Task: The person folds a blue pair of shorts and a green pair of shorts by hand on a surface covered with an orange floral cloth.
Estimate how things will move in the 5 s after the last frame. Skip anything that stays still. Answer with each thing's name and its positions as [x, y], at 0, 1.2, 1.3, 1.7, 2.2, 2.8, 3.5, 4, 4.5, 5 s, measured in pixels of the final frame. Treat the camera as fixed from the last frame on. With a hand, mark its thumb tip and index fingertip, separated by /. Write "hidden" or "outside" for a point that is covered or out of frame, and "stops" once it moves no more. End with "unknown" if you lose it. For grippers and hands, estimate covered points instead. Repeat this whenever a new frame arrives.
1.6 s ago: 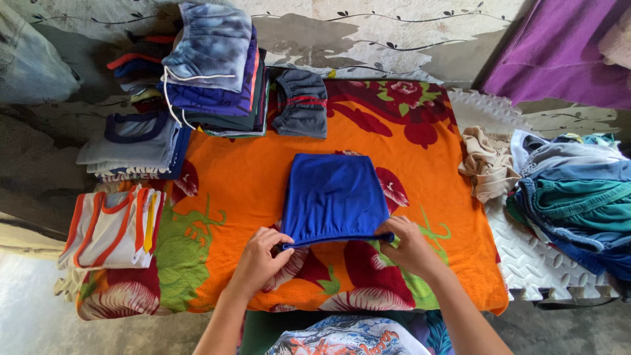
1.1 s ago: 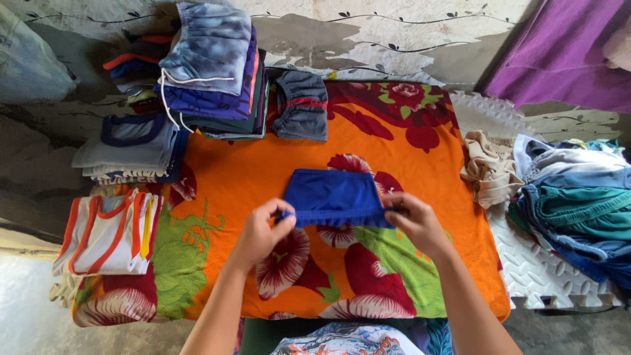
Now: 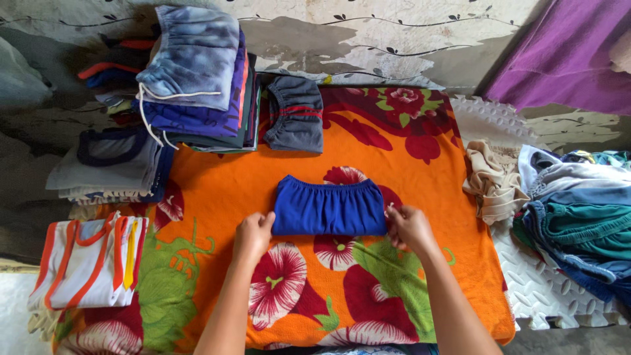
blue shorts: [329, 209] [332, 213] [333, 212] [339, 222] [340, 221] [336, 185] [302, 98] [300, 111] stops
left hand: [273, 211]/[267, 221] [279, 218]/[278, 216] [280, 216]/[283, 217] [295, 235]/[302, 233] [295, 224]/[298, 225] [315, 213]/[313, 197] [322, 155]/[301, 138] [313, 156]/[292, 142] [323, 172]/[289, 160] [374, 201]/[359, 183]
right hand: [388, 208]/[390, 222] [389, 219]/[393, 227] [371, 230]/[366, 241] [371, 216]/[360, 219] [370, 211]/[373, 203] [368, 157]/[367, 147] [322, 89]/[318, 82] [323, 112]/[320, 96] [330, 122]/[335, 108] [389, 170]/[390, 161]

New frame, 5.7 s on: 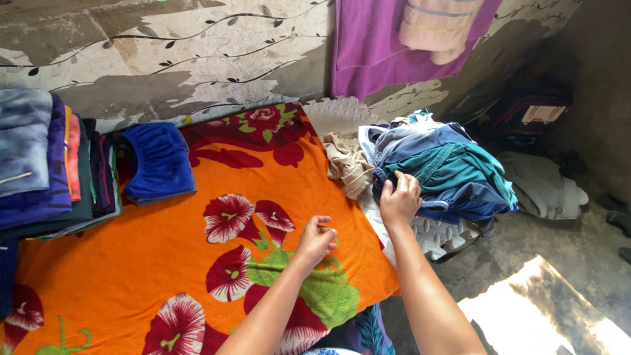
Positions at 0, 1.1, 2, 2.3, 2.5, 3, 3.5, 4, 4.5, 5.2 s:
green shorts: [449, 170] [386, 193] [262, 257] [267, 259] [239, 260] [219, 260] [234, 260] [226, 261] [208, 255] [204, 265]
left hand: [334, 230]/[329, 220] [320, 217]/[309, 195] [198, 247]/[210, 241] [195, 255]/[211, 252] [159, 258]/[175, 250] [178, 265]/[174, 255] [209, 259]/[193, 255] [189, 250]/[168, 230] [160, 251]/[141, 236] [196, 244]/[211, 239]
right hand: [387, 181]/[396, 173] [314, 190]/[311, 175] [223, 252]/[226, 247] [234, 252]/[230, 248] [250, 224]/[250, 226] [254, 213]/[237, 222] [232, 245]/[239, 204] [255, 220]/[246, 208] [257, 201]/[237, 205] [202, 241]/[184, 234]

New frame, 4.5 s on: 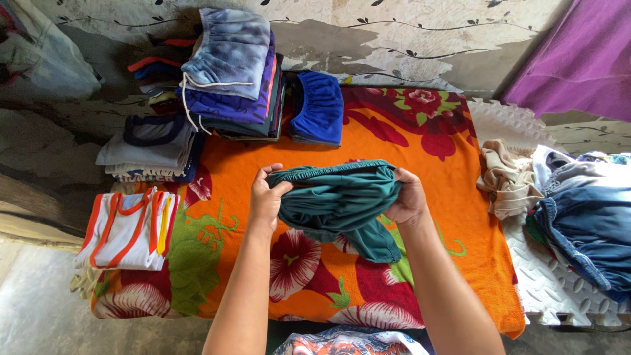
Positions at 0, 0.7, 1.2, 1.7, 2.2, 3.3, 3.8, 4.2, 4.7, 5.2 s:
green shorts: [338, 203] [336, 209] [317, 219] [316, 215] [344, 207] [324, 204] [337, 203] [338, 208] [334, 211] [330, 216]
left hand: [291, 183]/[282, 165] [318, 190]/[330, 191] [300, 176]/[312, 172] [310, 187]/[323, 185] [295, 200]/[298, 203] [304, 220]/[298, 201] [290, 197]/[297, 195] [286, 187]/[283, 199] [301, 189]/[309, 187] [336, 209]/[339, 202]
right hand: [391, 174]/[372, 171] [344, 188]/[328, 176] [323, 213]/[305, 204] [331, 204]/[314, 202] [383, 173]/[375, 180] [343, 209]/[351, 223] [382, 186]/[370, 187] [402, 174]/[382, 177] [386, 178]/[366, 179] [353, 198]/[343, 195]

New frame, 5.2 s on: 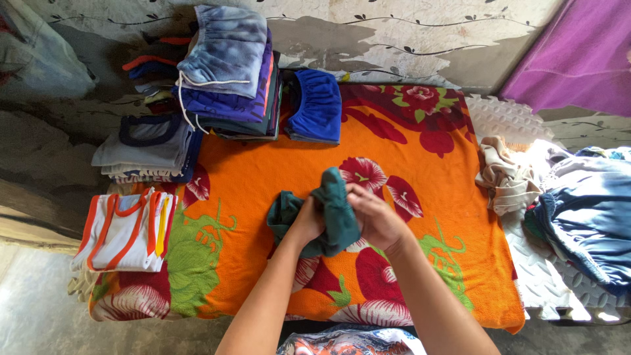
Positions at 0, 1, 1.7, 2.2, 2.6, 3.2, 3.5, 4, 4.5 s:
green shorts: [328, 214] [339, 200] [327, 199] [323, 197] [325, 212] [342, 219] [359, 201] [356, 217] [349, 216]
left hand: [334, 208]/[337, 200] [291, 198]/[302, 185] [246, 177]/[241, 169] [259, 195]/[241, 153] [282, 190]/[259, 163] [340, 167]/[349, 184] [301, 144]/[317, 156] [312, 205]/[318, 196] [297, 197]/[293, 175]
right hand: [350, 196]/[341, 193] [414, 164]/[409, 165] [413, 168]/[409, 170] [415, 167]/[411, 170] [393, 175]/[384, 176] [383, 186]/[377, 190] [459, 149]/[451, 152] [419, 174]/[423, 172] [403, 191]/[410, 185]

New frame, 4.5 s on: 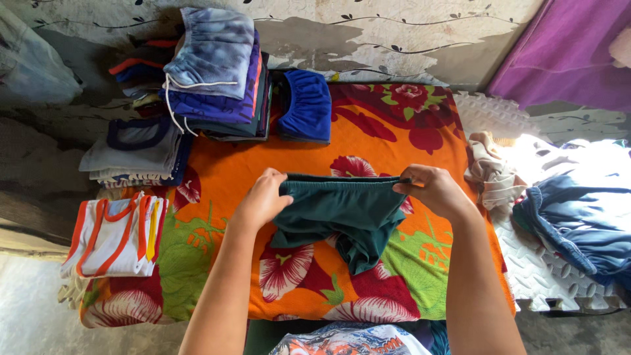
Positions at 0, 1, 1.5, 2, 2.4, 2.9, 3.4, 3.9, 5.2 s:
green shorts: [341, 215] [343, 211] [353, 207] [347, 211] [364, 138] [356, 173] [363, 186] [359, 217] [351, 216]
left hand: [289, 198]/[285, 176] [291, 182]/[285, 173] [299, 166]/[297, 160] [301, 166]/[296, 165] [310, 118]/[302, 109] [297, 213]/[299, 206] [300, 237]/[294, 231] [291, 210]/[288, 207] [265, 161]/[256, 153]
right hand: [394, 189]/[401, 183] [404, 177]/[405, 173] [423, 168]/[417, 167] [414, 174]/[418, 173] [451, 125]/[462, 117] [424, 219]/[425, 208] [428, 243]/[429, 235] [399, 212]/[399, 212] [333, 140]/[338, 132]

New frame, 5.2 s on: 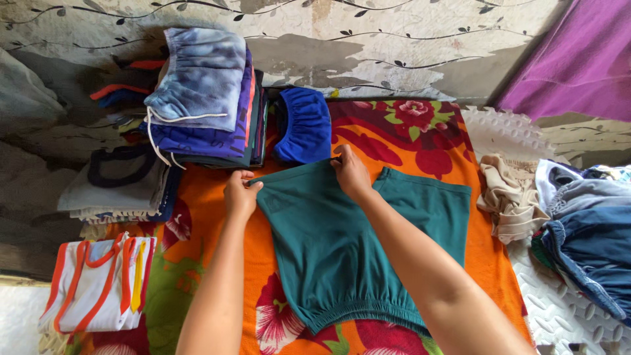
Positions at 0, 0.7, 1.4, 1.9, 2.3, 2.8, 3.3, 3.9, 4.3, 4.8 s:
green shorts: [355, 247] [357, 241] [357, 241] [360, 239] [359, 234] [360, 234] [357, 235] [341, 230] [349, 219] [336, 232]
left hand: [261, 184]/[250, 175] [323, 222]/[310, 199] [318, 245]/[306, 223] [339, 281]/[335, 279] [355, 273]/[355, 269] [369, 298]/[365, 293] [349, 294]/[338, 278] [261, 219]/[253, 218] [239, 191]/[242, 193] [224, 169]/[226, 174]
right hand: [333, 161]/[338, 152] [383, 200]/[388, 182] [376, 226]/[380, 210] [362, 292]/[363, 282] [363, 259]/[365, 260] [366, 256]/[368, 259] [385, 237]/[375, 237] [389, 195]/[391, 195] [422, 169]/[421, 171] [446, 166]/[443, 167]

